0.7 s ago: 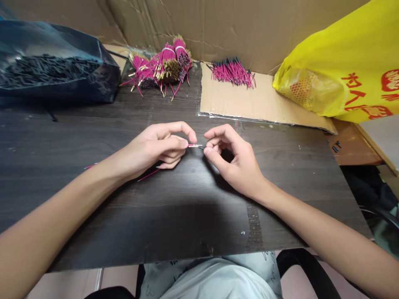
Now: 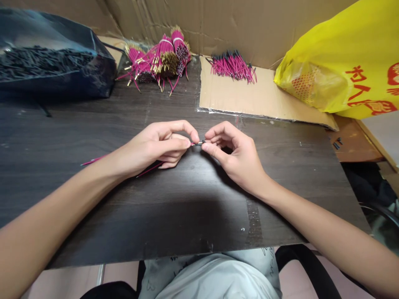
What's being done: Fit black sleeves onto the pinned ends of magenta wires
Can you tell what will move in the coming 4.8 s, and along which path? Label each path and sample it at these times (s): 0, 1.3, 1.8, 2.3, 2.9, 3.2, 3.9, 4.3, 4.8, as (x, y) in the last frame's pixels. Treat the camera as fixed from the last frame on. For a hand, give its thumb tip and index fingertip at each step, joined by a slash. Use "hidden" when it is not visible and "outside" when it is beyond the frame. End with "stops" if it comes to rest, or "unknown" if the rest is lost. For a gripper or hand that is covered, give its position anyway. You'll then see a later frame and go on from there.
magenta wire with metal pin: (157, 165) (158, 166) (159, 167) (158, 166) (159, 166) (160, 166) (164, 163) stops
left hand: (195, 142)/(195, 144) (192, 140)/(192, 140) (196, 142)/(194, 142) (196, 143)/(196, 140) (194, 144)/(196, 140) (196, 145)/(196, 140) (196, 149)/(200, 146) (196, 152)/(200, 148) (194, 149)/(199, 146)

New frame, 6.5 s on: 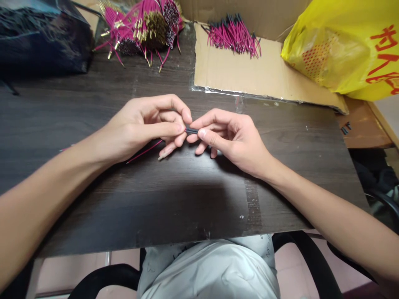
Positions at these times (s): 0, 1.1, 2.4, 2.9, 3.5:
magenta wire with metal pin: (155, 145) (151, 148) (155, 146) (147, 151) (159, 133)
black sleeve: (193, 130) (194, 134) (195, 129) (193, 139) (187, 135)
left hand: (188, 130)/(188, 126) (192, 138)/(202, 119) (194, 135)/(205, 117) (193, 142)/(207, 123) (190, 131)/(199, 128)
right hand: (191, 134)/(192, 132) (193, 138)/(189, 137) (195, 129)/(192, 137) (189, 141)/(195, 145) (187, 134)/(195, 146)

